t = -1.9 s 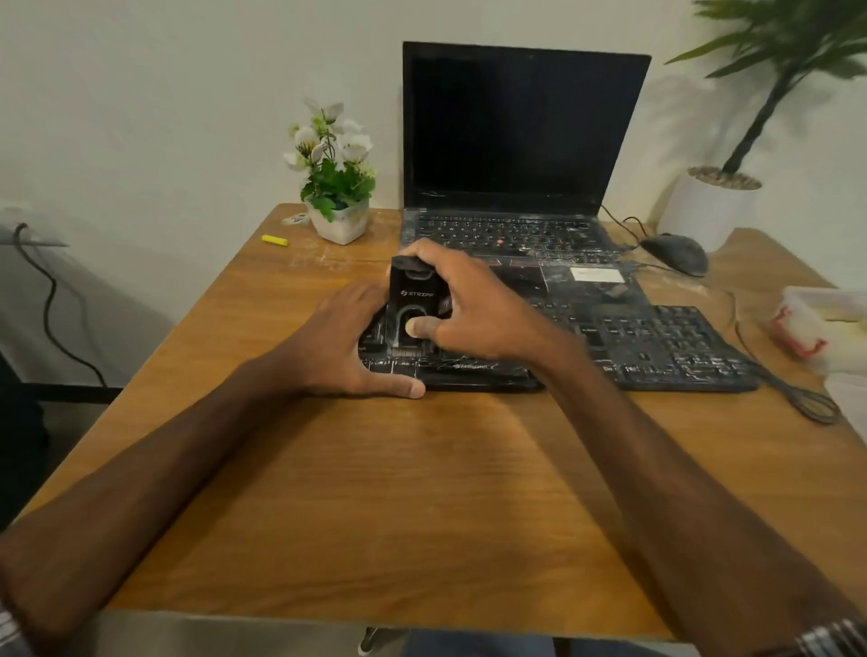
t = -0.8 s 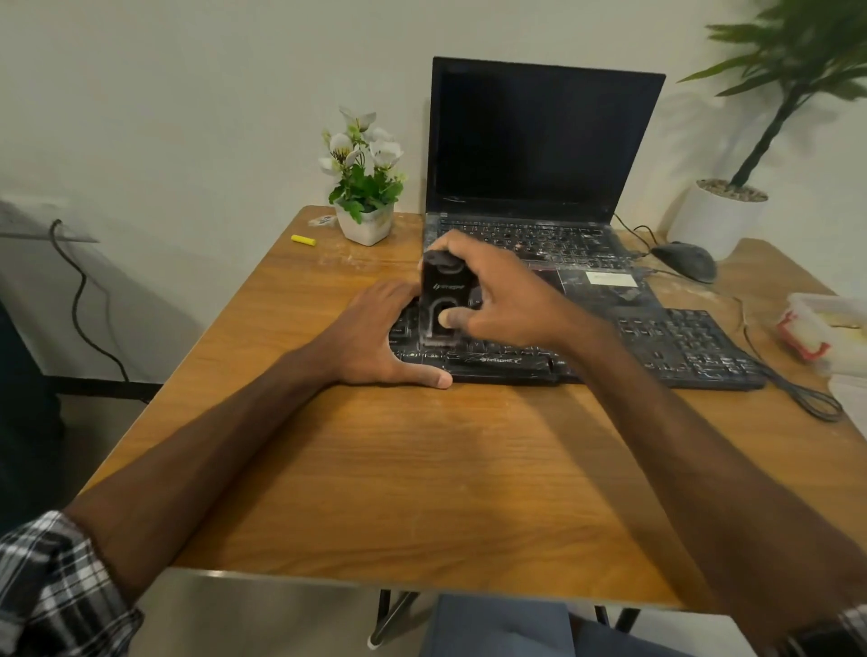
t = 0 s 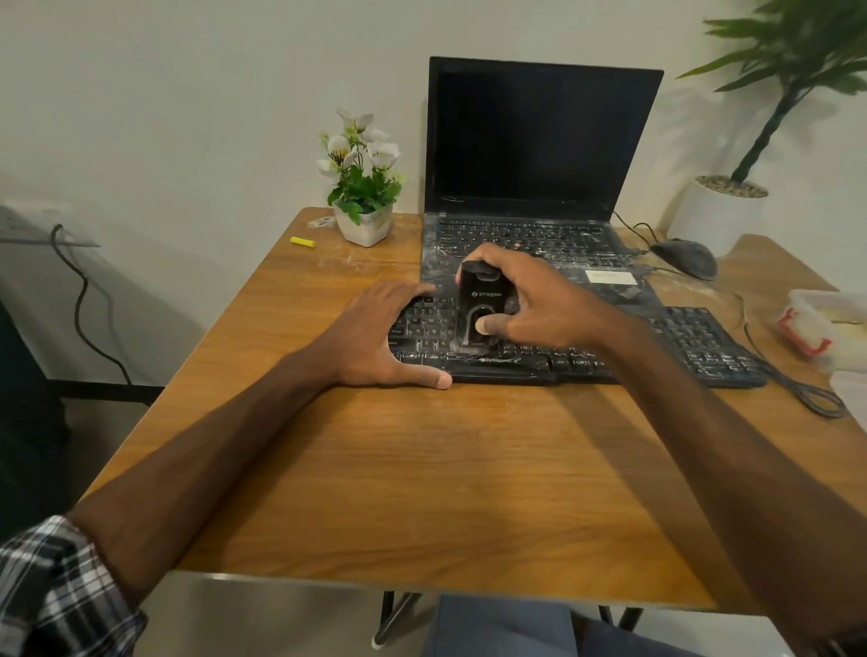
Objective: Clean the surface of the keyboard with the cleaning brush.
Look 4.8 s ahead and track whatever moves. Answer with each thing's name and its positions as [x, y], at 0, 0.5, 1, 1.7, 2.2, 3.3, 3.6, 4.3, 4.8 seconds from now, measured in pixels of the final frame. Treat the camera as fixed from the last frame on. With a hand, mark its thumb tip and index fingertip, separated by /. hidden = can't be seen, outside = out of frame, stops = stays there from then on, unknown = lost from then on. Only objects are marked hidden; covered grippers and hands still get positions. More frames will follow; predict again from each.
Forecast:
black cleaning brush: [481, 303] [512, 293] [528, 307] [545, 306] [580, 294] [642, 306] [604, 309] [639, 307] [699, 316]
left hand: [447, 379]/[434, 287] [448, 377]/[436, 286] [447, 377]/[435, 287] [448, 378]/[437, 286] [449, 377]/[439, 286] [547, 380]/[516, 293] [546, 381]/[516, 293] [585, 382]/[553, 291] [594, 383]/[563, 295]
right hand: [477, 325]/[463, 277] [510, 317]/[492, 263] [522, 331]/[510, 282] [538, 328]/[529, 279] [577, 316]/[563, 263] [644, 328]/[621, 279] [601, 331]/[587, 278] [640, 328]/[625, 276] [695, 338]/[683, 280]

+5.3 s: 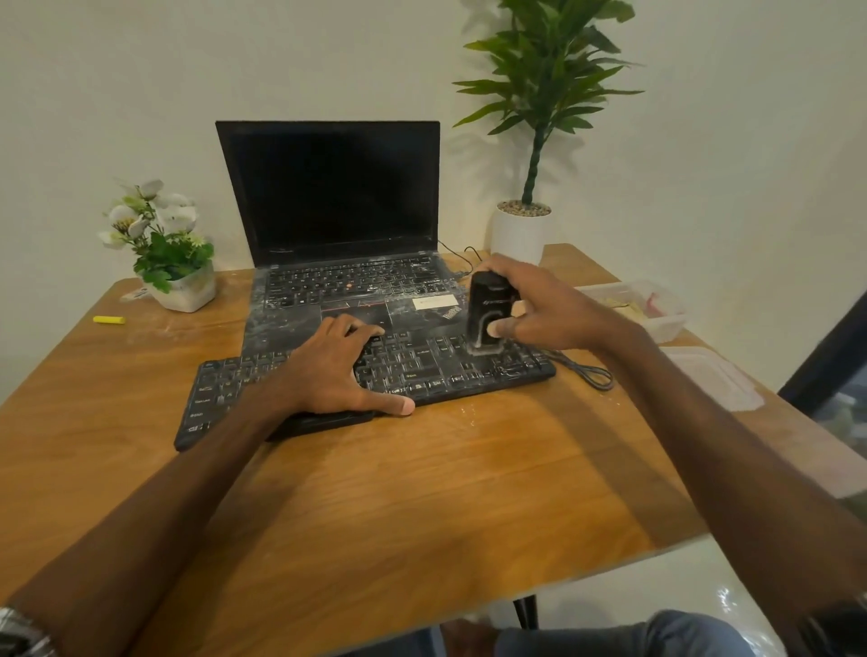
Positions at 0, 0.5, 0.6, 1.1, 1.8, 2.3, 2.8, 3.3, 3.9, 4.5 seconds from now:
black cleaning brush: [489, 310] [521, 323] [530, 323] [517, 321] [542, 330] [536, 332] [513, 337] [508, 337] [507, 350] [486, 346]
right hand: [492, 333]/[478, 288] [522, 344]/[507, 301] [531, 343]/[516, 301] [517, 343]/[504, 302] [542, 353]/[534, 311] [537, 353]/[530, 312] [511, 361]/[508, 318] [508, 363]/[504, 318] [499, 375]/[508, 328] [478, 370]/[486, 322]

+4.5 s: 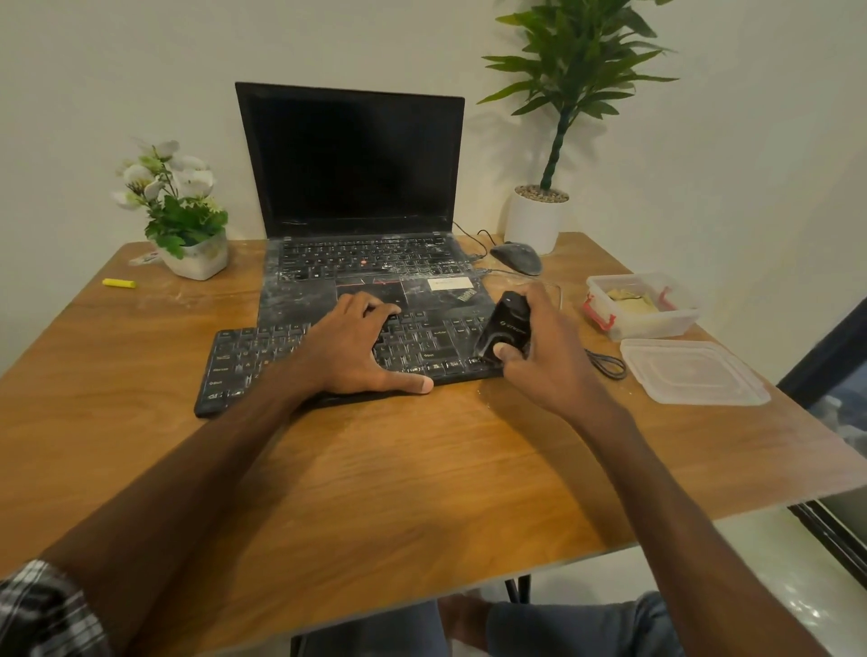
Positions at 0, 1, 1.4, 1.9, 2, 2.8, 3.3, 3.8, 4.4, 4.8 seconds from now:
black cleaning brush: [505, 328] [500, 338] [487, 320] [488, 317] [475, 319] [454, 345] [453, 322] [438, 358] [424, 349] [390, 356]
left hand: [427, 386]/[399, 304] [427, 385]/[397, 305] [427, 386]/[396, 303] [426, 386]/[395, 305] [426, 385]/[396, 305] [426, 386]/[396, 304] [363, 404]/[341, 308] [363, 405]/[337, 312] stops
right hand: [495, 351]/[506, 304] [493, 363]/[500, 320] [480, 344]/[485, 297] [480, 341]/[483, 288] [468, 342]/[475, 294] [449, 370]/[441, 320] [445, 341]/[449, 288] [435, 381]/[424, 327] [421, 371]/[413, 314] [389, 384]/[379, 328]

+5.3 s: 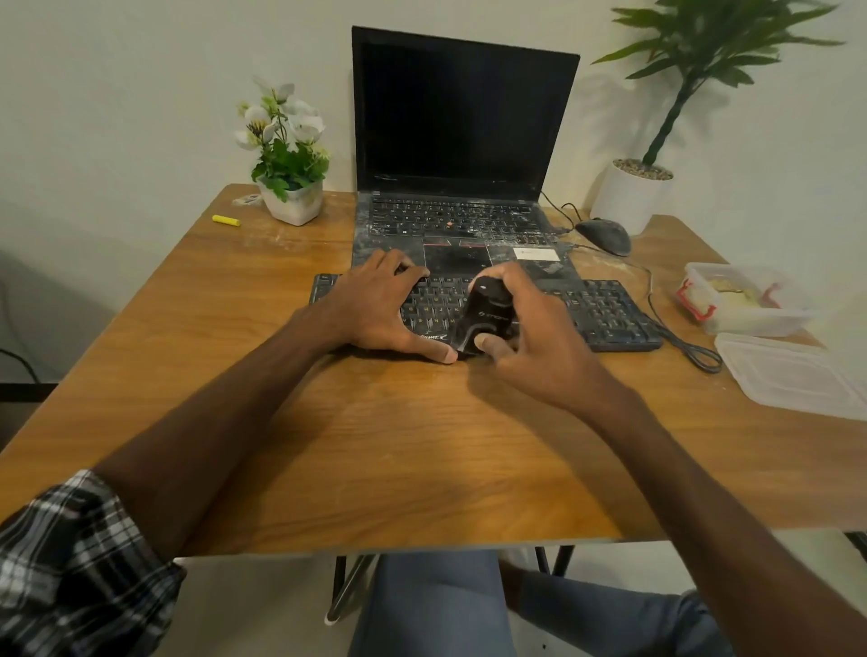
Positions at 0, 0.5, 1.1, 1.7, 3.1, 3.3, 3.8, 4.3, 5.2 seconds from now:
black cleaning brush: [484, 316] [560, 302] [546, 306] [437, 305] [375, 307] [379, 285] [374, 304] [354, 313] [343, 287]
left hand: [452, 359]/[426, 268] [381, 362]/[372, 267] [372, 359]/[360, 268] [371, 360]/[359, 266] [366, 362]/[354, 266] [330, 364]/[325, 264] [330, 361]/[321, 274] [330, 361]/[321, 273] [323, 364]/[321, 272]
right hand: [479, 343]/[478, 287] [545, 318]/[568, 264] [536, 328]/[563, 273] [427, 325]/[449, 265] [374, 328]/[368, 267] [371, 309]/[369, 246] [370, 327]/[364, 267] [355, 341]/[342, 285] [338, 312]/[334, 249]

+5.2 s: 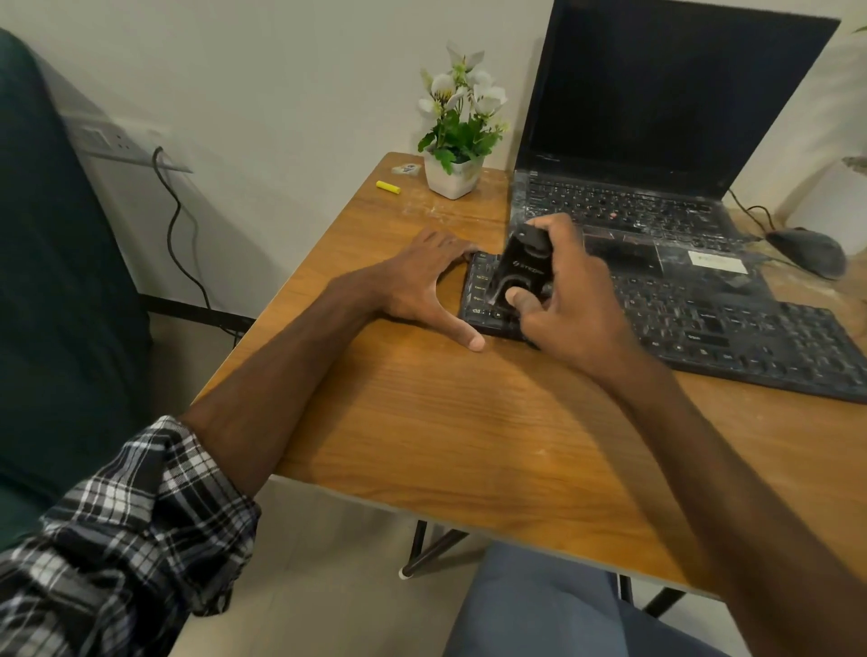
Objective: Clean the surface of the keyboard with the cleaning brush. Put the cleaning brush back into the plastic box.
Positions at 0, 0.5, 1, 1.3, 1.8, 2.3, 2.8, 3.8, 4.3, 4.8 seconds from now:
black cleaning brush: [522, 270] [534, 252] [503, 259] [492, 279] [516, 282] [657, 280] [704, 295] outside outside outside
left hand: [479, 341]/[479, 249] [476, 341]/[480, 247] [477, 343]/[479, 251] [479, 342]/[480, 259] [480, 341]/[480, 249] [480, 341]/[482, 246] [488, 336]/[481, 245] [736, 318]/[712, 305] [779, 345]/[755, 313] [779, 344]/[756, 313]
right hand: [510, 294]/[522, 229] [519, 276]/[531, 212] [491, 281]/[499, 220] [484, 304]/[475, 243] [508, 308]/[495, 255] [634, 301]/[648, 243] [661, 310]/[678, 258] outside/[861, 336] outside outside

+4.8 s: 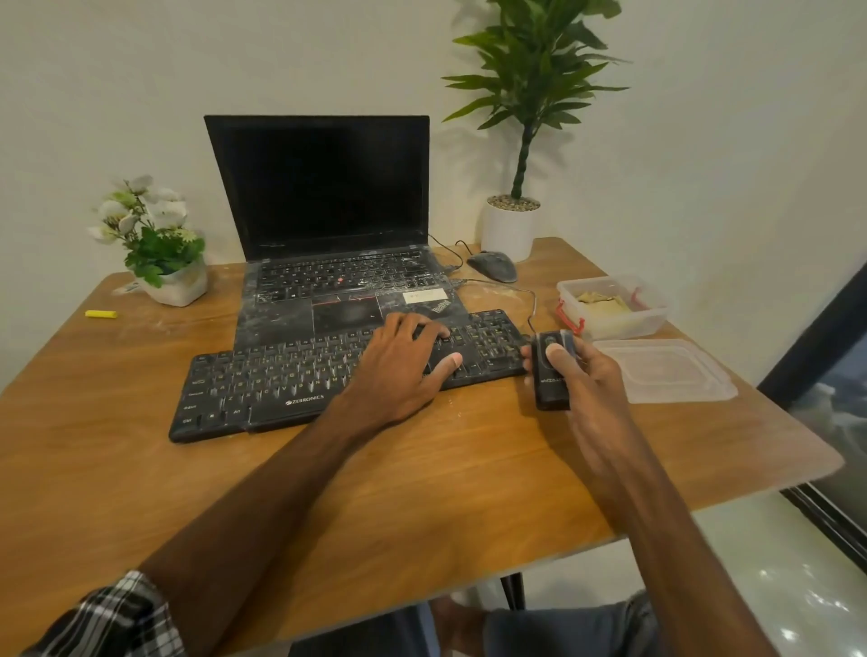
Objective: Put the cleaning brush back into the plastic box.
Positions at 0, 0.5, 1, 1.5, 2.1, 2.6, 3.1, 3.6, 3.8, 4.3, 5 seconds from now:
black cleaning brush: [550, 370] [576, 407] [591, 401] [611, 408] stops
black external keyboard: [363, 373] [363, 373] [363, 373] [363, 373] [358, 365] [337, 275] [341, 263] [337, 256] [340, 253] [342, 263] [342, 263]
left hand: [456, 352]/[444, 331] [456, 353]/[445, 331] [456, 353]/[445, 331] [420, 384]/[405, 342] [313, 415]/[211, 363] [288, 323]/[182, 275] [311, 292]/[223, 267] [309, 285]/[227, 263] [313, 291]/[238, 268] [399, 331]/[371, 301] [579, 398]/[562, 378]
right hand: [553, 343]/[547, 330] [575, 376]/[566, 378] [613, 388]/[619, 373] [497, 369]/[510, 334] [436, 381]/[499, 336] [424, 300]/[486, 243] [405, 275]/[459, 248] [399, 270]/[450, 247] [408, 274]/[452, 243] [477, 333]/[494, 298] [627, 396]/[629, 377]

